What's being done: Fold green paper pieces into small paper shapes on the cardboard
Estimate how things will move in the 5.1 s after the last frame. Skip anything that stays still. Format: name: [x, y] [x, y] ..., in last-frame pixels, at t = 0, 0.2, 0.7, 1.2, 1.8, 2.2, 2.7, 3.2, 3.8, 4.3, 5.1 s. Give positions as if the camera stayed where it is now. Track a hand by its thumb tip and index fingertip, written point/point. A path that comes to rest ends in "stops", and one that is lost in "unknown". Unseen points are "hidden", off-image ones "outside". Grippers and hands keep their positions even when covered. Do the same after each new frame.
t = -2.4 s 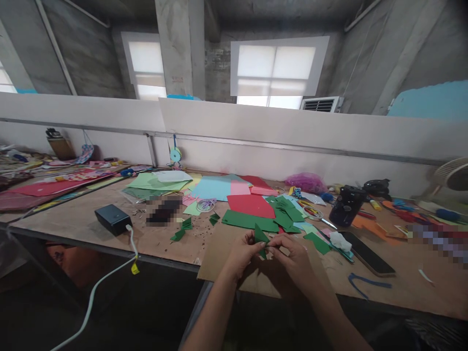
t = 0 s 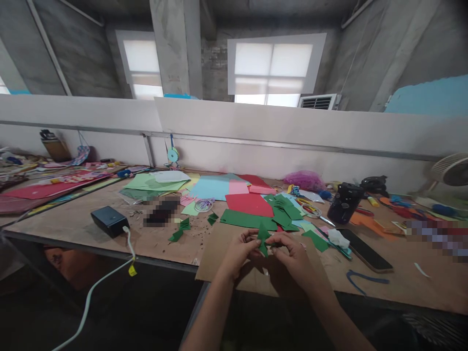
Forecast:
small folded green paper piece: [263, 238] [263, 237] [265, 236] [266, 234] [269, 234] [270, 234] [275, 234] [275, 240] [274, 240] [275, 238] [269, 241]
left hand: [265, 241]/[263, 233] [264, 241]/[262, 232] [268, 243]/[266, 235] [269, 243]/[269, 238] [275, 252]/[272, 241] [272, 249]/[271, 241] [266, 237]/[269, 239] [269, 241]/[266, 242] [270, 241]/[264, 244] [271, 242]/[269, 247] [267, 240]/[265, 243]
right hand: [277, 249]/[268, 246] [276, 251]/[267, 244] [273, 249]/[269, 247] [273, 245]/[271, 248] [275, 244]/[275, 246] [273, 243]/[275, 233] [276, 239]/[272, 238] [274, 244]/[273, 245] [273, 241]/[274, 250] [272, 239]/[272, 245] [270, 245]/[274, 253]

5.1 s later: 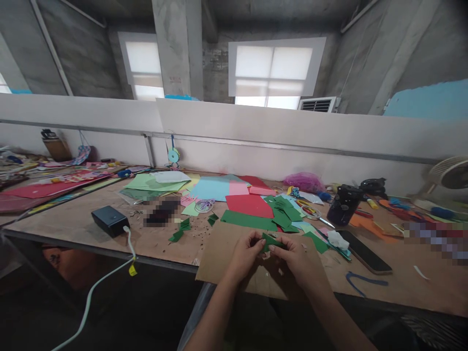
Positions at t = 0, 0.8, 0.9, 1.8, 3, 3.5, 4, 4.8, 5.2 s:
right hand: [271, 246]/[275, 253] [267, 247]/[274, 256] [268, 246]/[274, 256] [261, 246]/[264, 255] [269, 251]/[264, 254] [268, 249]/[267, 254] [266, 246]/[267, 253] [267, 248]/[266, 249] [268, 244]/[271, 251]

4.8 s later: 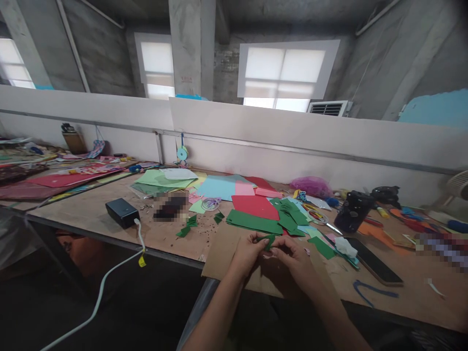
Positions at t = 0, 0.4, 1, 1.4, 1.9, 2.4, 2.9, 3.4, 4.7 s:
right hand: [274, 249]/[272, 251] [274, 245]/[277, 253] [276, 244]/[278, 252] [275, 244]/[278, 253] [279, 242]/[277, 244] [277, 242]/[276, 248] [274, 245]/[276, 252] [274, 245]/[276, 255] [279, 242]/[284, 254]

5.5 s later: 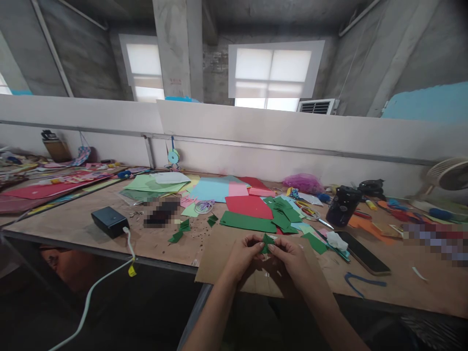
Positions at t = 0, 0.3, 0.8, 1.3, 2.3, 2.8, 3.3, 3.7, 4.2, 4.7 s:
right hand: [269, 244]/[273, 254] [270, 245]/[270, 246] [272, 248]/[269, 244] [272, 243]/[270, 245] [274, 242]/[276, 252] [272, 243]/[275, 252] [273, 243]/[276, 253] [268, 245]/[268, 250] [270, 246]/[270, 252] [270, 247]/[271, 254]

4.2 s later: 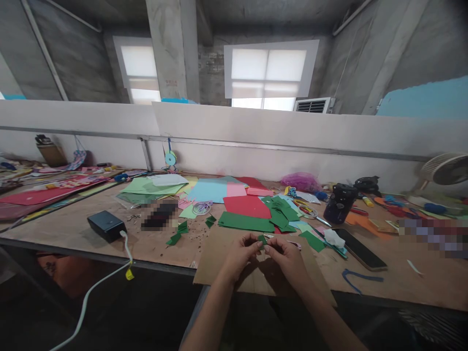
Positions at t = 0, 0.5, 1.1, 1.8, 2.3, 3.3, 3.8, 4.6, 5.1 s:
small folded green paper piece: [262, 240] [262, 242] [261, 245] [264, 243] [264, 248] [262, 243] [243, 231] [210, 222] [210, 222]
left hand: [265, 243]/[262, 244] [266, 244]/[260, 246] [264, 243]/[260, 244] [264, 243]/[261, 242] [265, 242]/[264, 245] [261, 238]/[259, 242] [240, 224]/[237, 228] [235, 215]/[236, 219] [250, 228]/[250, 228]
right hand: [267, 246]/[268, 252] [268, 246]/[268, 254] [268, 247]/[267, 252] [270, 246]/[269, 249] [269, 244]/[270, 252] [266, 247]/[270, 257] [273, 236]/[268, 235] [271, 222]/[271, 223] [268, 244]/[261, 230]

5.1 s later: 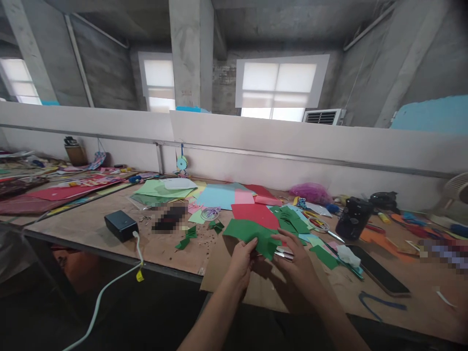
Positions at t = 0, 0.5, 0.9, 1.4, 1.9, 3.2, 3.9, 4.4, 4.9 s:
left hand: [261, 238]/[260, 237] [266, 245]/[268, 238] [265, 245]/[263, 239] [265, 247]/[262, 240] [265, 247]/[263, 240] [268, 249]/[265, 243] [269, 250]/[267, 243] [269, 251]/[267, 243] [272, 254]/[270, 246]
right hand: [279, 256]/[272, 240] [285, 257]/[277, 247] [296, 258]/[286, 252] [301, 259]/[296, 259] [297, 257]/[289, 258] [293, 259]/[285, 262] [293, 257]/[285, 261] [293, 256]/[286, 261] [289, 254]/[281, 254]

